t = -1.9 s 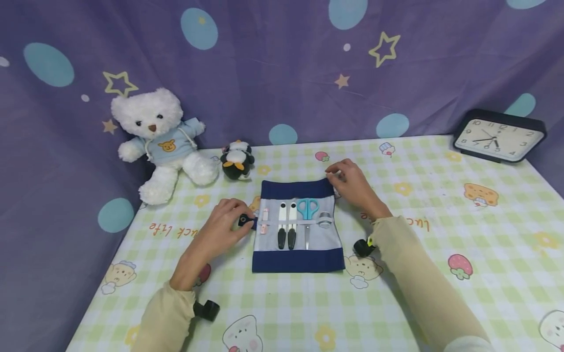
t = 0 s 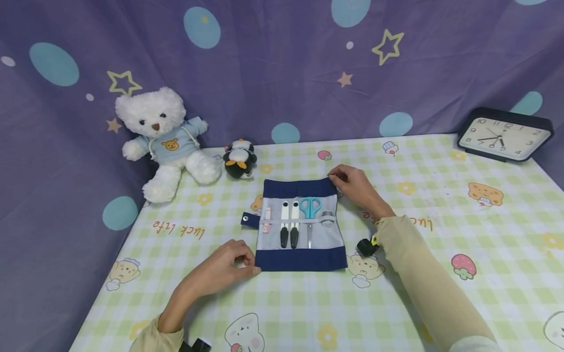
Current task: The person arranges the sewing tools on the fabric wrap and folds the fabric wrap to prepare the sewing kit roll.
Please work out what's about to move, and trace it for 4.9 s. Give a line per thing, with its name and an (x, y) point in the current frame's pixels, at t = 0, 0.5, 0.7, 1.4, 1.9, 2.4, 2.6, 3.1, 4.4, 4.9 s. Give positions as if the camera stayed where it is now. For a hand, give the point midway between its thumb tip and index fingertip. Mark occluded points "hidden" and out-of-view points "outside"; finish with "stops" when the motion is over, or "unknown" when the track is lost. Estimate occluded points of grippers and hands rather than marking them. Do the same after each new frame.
navy fabric wrap with sewing tools: (300, 223) (301, 222) (302, 222) (312, 213) (318, 208) (319, 208) (319, 208) (320, 208) stops
left hand: (251, 270) (248, 262) (246, 256) (251, 213) (262, 187) (269, 178) (269, 179) (283, 233) (272, 226) (272, 215)
right hand: (323, 177) (330, 179) (336, 181) (361, 202) (362, 224) (360, 238) (359, 239) (352, 245) (354, 224) (353, 211)

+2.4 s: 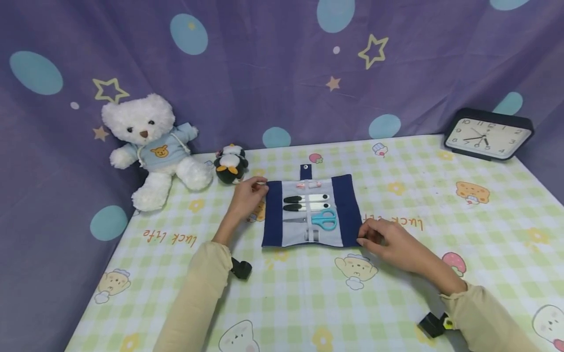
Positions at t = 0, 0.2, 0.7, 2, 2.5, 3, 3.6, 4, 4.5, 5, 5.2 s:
navy fabric wrap with sewing tools: (311, 211) (311, 211) (311, 211) (311, 208) (312, 207) (311, 207) (311, 206) (311, 205) (310, 203) stops
left hand: (261, 183) (261, 184) (276, 238) (265, 231) (265, 220) (266, 218) (270, 218) (272, 229) (268, 220) (265, 204) (265, 199)
right hand: (352, 240) (351, 241) (345, 247) (346, 227) (345, 213) (339, 218) (337, 223) (336, 224) (339, 217) (337, 201) (336, 197)

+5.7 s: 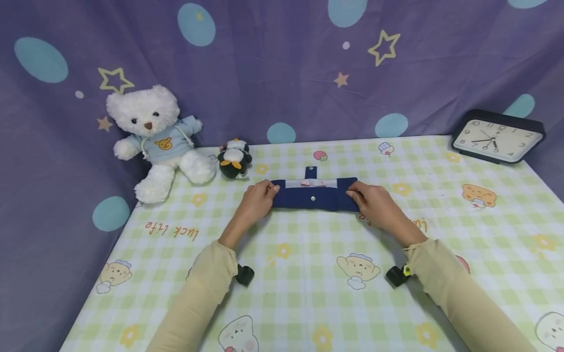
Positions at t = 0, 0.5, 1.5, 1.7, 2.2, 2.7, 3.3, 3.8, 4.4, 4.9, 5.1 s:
right hand: (340, 194) (340, 194) (343, 187) (343, 188) (342, 184) (318, 171) (306, 169) (303, 168) (305, 178) (307, 196) (307, 199)

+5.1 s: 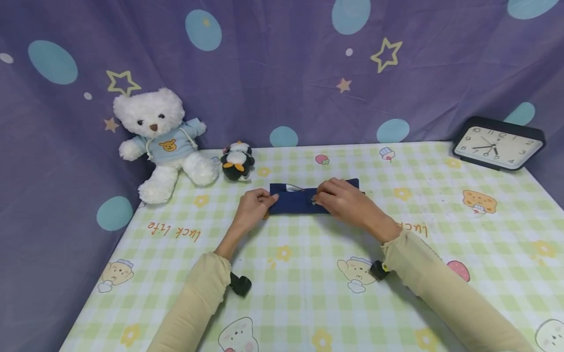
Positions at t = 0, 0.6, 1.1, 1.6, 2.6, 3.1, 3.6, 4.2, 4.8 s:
right hand: (309, 202) (308, 208) (309, 209) (308, 210) (338, 195) (351, 197) stops

